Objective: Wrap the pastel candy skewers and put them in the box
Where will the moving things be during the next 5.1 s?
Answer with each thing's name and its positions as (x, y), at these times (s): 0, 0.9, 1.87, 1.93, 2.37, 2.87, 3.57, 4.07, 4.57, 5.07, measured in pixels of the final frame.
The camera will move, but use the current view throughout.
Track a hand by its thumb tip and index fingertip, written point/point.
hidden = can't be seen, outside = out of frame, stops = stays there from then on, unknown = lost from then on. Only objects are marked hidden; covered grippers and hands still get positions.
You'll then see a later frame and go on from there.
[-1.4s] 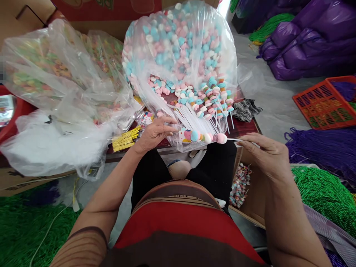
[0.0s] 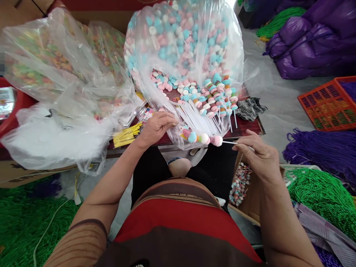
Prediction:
pastel candy skewer: (207, 139) (221, 100) (191, 99) (187, 99) (176, 112) (204, 130) (202, 133) (207, 129) (208, 134) (208, 137)
clear printed candy wrapper: (177, 131) (189, 127) (191, 130) (191, 130) (182, 128) (166, 122) (173, 124) (175, 124) (177, 126) (178, 129)
left hand: (175, 125)/(177, 125) (185, 125)/(185, 127) (190, 127)/(189, 129) (190, 126)/(190, 129) (183, 121)/(180, 125) (163, 116)/(166, 121) (169, 120)/(173, 122) (170, 120)/(173, 123) (172, 123)/(175, 124) (174, 126)/(178, 127)
right hand: (236, 145)/(235, 149) (232, 131)/(227, 134) (214, 122)/(207, 127) (209, 125)/(204, 129) (204, 130)/(198, 135) (230, 142)/(225, 141) (227, 144)/(226, 144) (232, 143)/(230, 141) (236, 145)/(233, 146) (235, 145)/(232, 145)

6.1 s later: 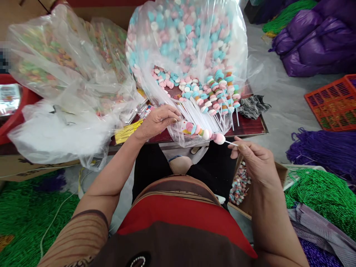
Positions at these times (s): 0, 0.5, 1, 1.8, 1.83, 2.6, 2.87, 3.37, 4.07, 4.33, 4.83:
pastel candy skewer: (209, 134) (204, 130) (198, 129) (205, 91) (209, 91) (290, 130) (303, 158) (314, 153) (227, 114) (231, 108) (223, 120)
clear printed candy wrapper: (181, 125) (179, 123) (176, 119) (186, 111) (189, 110) (270, 97) (258, 100) (288, 93) (195, 113) (185, 117) (181, 115)
left hand: (178, 121)/(180, 122) (177, 121)/(179, 122) (179, 113)/(178, 113) (193, 83)/(191, 78) (194, 85)/(193, 80) (271, 99)/(277, 91) (256, 104)/(260, 100) (272, 101)/(263, 103) (208, 113)/(199, 115) (197, 113)/(191, 121) (174, 101)/(176, 113)
right hand: (239, 145)/(233, 150) (230, 143)/(229, 141) (223, 142)/(219, 143) (218, 117)/(210, 120) (219, 118)/(211, 121) (258, 143)/(257, 143) (268, 161)/(272, 165) (276, 151)/(275, 148) (215, 126)/(212, 132) (207, 123)/(207, 127) unknown

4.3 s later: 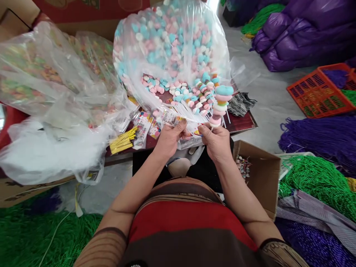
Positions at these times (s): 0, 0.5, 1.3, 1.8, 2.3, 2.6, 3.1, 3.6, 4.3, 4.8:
pastel candy skewer: (220, 108) (214, 120) (207, 134) (210, 134) (215, 131) (206, 131) (197, 135) (194, 135) (192, 134) (190, 137)
left hand: (189, 116)/(184, 124) (166, 107)/(169, 118) (175, 106)/(173, 116) (172, 106)/(171, 116) (171, 107)/(168, 114) (179, 116)/(175, 116) (191, 127)/(191, 118) (189, 119)/(195, 125) (178, 113)/(189, 123) (188, 116)/(190, 130)

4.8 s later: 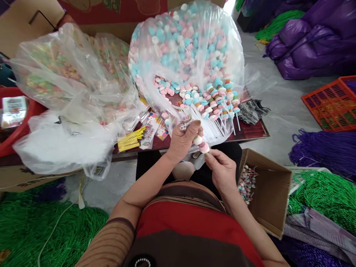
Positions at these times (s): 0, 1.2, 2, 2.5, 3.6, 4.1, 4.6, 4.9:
pastel candy skewer: (199, 141) (219, 112) (221, 116) (222, 118) hidden (222, 140) (220, 143) (219, 142)
clear printed candy wrapper: (185, 124) (182, 121) (178, 119) (187, 127) (185, 123) (189, 125) stops
left hand: (200, 120)/(200, 134) (183, 112)/(185, 115) (168, 108)/(171, 113) (181, 112)/(181, 120) (180, 112)/(178, 125) (186, 114)/(181, 126) stops
right hand: (205, 154)/(203, 152) (200, 133)/(203, 140) unknown

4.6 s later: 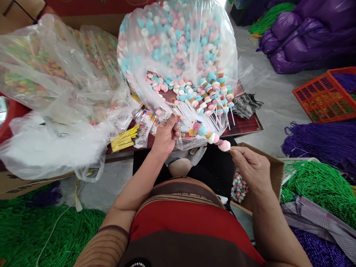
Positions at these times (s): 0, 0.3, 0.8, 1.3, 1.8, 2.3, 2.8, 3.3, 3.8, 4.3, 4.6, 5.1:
pastel candy skewer: (215, 139) (214, 138) (211, 139) (211, 139) (201, 140) (199, 127) (200, 126) (209, 130) (204, 127) (200, 116) (193, 120) (194, 118)
clear printed candy wrapper: (182, 122) (184, 123) (183, 123) (183, 124) (181, 124) (182, 96) (181, 94) (200, 101) (198, 107) (196, 98) (189, 100) (197, 108)
left hand: (178, 110)/(174, 123) (180, 110)/(174, 124) (180, 109)/(173, 125) (180, 110)/(173, 125) (182, 114)/(176, 121) (195, 108)/(196, 115) (209, 118)/(205, 121) (233, 109)/(218, 98) (230, 118)/(215, 129) (227, 128)/(213, 116) (210, 101)/(198, 97) (201, 101)/(199, 86)
right hand: (230, 151)/(225, 151) (229, 151)/(226, 150) (224, 150)/(222, 150) (224, 151)/(219, 153) (215, 152)/(211, 157) (211, 138)/(201, 143) (209, 138)/(199, 138) (218, 142)/(208, 141) (215, 139)/(197, 143) (215, 138)/(197, 141) (210, 141)/(194, 143) (213, 144)/(194, 146)

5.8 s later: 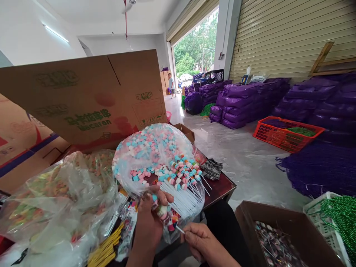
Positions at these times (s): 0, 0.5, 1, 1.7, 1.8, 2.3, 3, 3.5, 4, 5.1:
pastel candy skewer: (162, 212) (179, 183) (168, 181) (172, 186) (172, 186) (172, 187) (180, 187) stops
clear printed candy wrapper: (158, 207) (177, 175) (165, 173) (171, 178) (171, 179) (171, 180) (181, 182) (180, 183) (178, 183) (180, 184)
left hand: (148, 192)/(155, 187) (177, 199)/(176, 188) (174, 196)/(174, 192) (177, 200)/(177, 197) (177, 201)/(177, 197) (177, 202)/(177, 199) (179, 199)/(176, 195) (175, 199)/(177, 202) (179, 200)/(176, 196) (176, 199)/(176, 200)
right hand: (186, 229)/(182, 242) (188, 208)/(185, 221) (185, 207)/(185, 208) (182, 197)/(177, 195) (181, 197)/(177, 195) (180, 198)/(178, 198) (184, 202)/(179, 208) (185, 203)/(182, 205) (183, 201)/(181, 199) (180, 208)/(178, 212)

